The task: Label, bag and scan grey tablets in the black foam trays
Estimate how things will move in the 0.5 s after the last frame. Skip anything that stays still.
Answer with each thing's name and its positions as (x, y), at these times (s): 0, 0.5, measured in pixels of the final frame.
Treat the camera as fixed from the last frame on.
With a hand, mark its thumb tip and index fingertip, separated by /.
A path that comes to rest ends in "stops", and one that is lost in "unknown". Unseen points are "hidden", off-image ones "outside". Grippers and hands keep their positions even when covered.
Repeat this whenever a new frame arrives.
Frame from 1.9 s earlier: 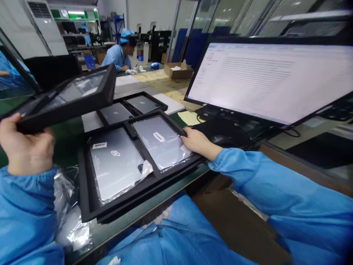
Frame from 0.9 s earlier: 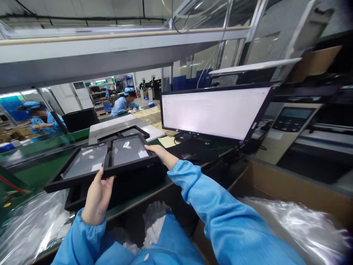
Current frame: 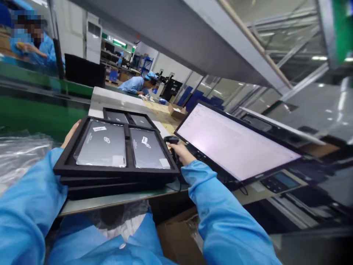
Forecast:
black handheld barcode scanner: (173, 146) (114, 130)
right hand: (165, 146)/(169, 147) (106, 136)/(111, 134)

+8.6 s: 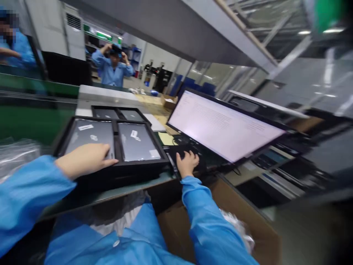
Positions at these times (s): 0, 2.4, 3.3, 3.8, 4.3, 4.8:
grey tablet: (91, 137) (91, 137) (97, 142) (92, 141) (101, 142) (107, 133)
clear plastic tablet bag: (91, 138) outside hidden hidden hidden hidden
small white barcode label: (85, 127) (91, 135) (116, 127) (116, 128) hidden hidden
left hand: (112, 160)/(101, 157) outside (116, 155)/(117, 147) (114, 137)/(116, 136) (114, 128)/(110, 132) (144, 157)/(142, 146)
right hand: (178, 154)/(183, 153) (96, 132)/(90, 132) (116, 130)/(118, 129) (113, 130)/(116, 126) (104, 123)/(107, 123) (154, 102)/(157, 106)

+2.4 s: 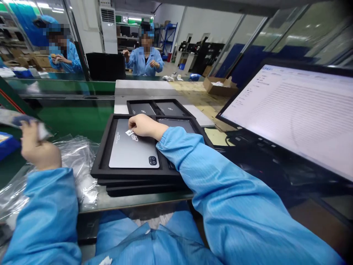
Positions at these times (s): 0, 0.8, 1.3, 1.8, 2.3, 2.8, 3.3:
grey tablet: (134, 146) (140, 144) (135, 143) (141, 146) (133, 134) stops
clear plastic tablet bag: (179, 126) (179, 126) (179, 126) (179, 126) (179, 126) (183, 135) (174, 132)
small white barcode label: (130, 132) (157, 124) (157, 125) hidden hidden hidden hidden
left hand: (43, 137)/(35, 123) (160, 158)/(159, 148) (159, 138)/(159, 136) (161, 130)/(153, 132) (195, 163)/(190, 148) (194, 150)/(186, 150) (172, 130)/(163, 135)
right hand: (136, 129)/(130, 130) (158, 128)/(161, 127) (153, 128)/(159, 124) (146, 121)/(147, 120) (213, 88)/(217, 94) (219, 93)/(222, 97) (182, 123)/(184, 129)

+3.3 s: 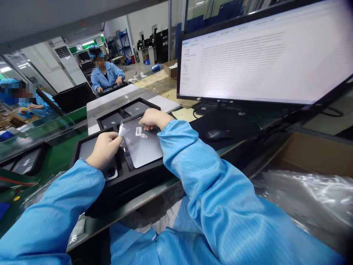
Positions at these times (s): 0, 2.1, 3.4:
small white barcode label: (138, 131) (134, 130) (153, 105)
right hand: (139, 125)/(143, 129) (137, 132)/(137, 133) (145, 115)/(146, 118)

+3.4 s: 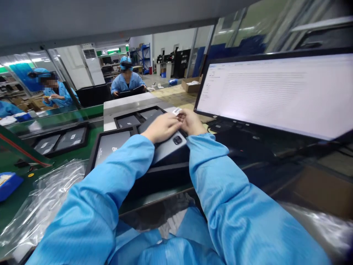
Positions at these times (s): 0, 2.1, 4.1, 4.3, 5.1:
black foam tray with two tablets: (136, 144) (137, 102) (136, 121) stops
black foam tray with two tablets: (58, 141) (58, 141) (72, 140) hidden hidden
grey tablet: (112, 146) (120, 104) (125, 123) stops
grey tablet: (165, 141) (154, 97) (145, 118) stops
left hand: (180, 125)/(175, 131) (108, 110)/(102, 103) (83, 148)/(76, 146) unknown
right hand: (167, 120)/(167, 122) (173, 102)/(173, 103) (169, 163)/(164, 156) (170, 161)/(163, 155) (169, 159)/(163, 154)

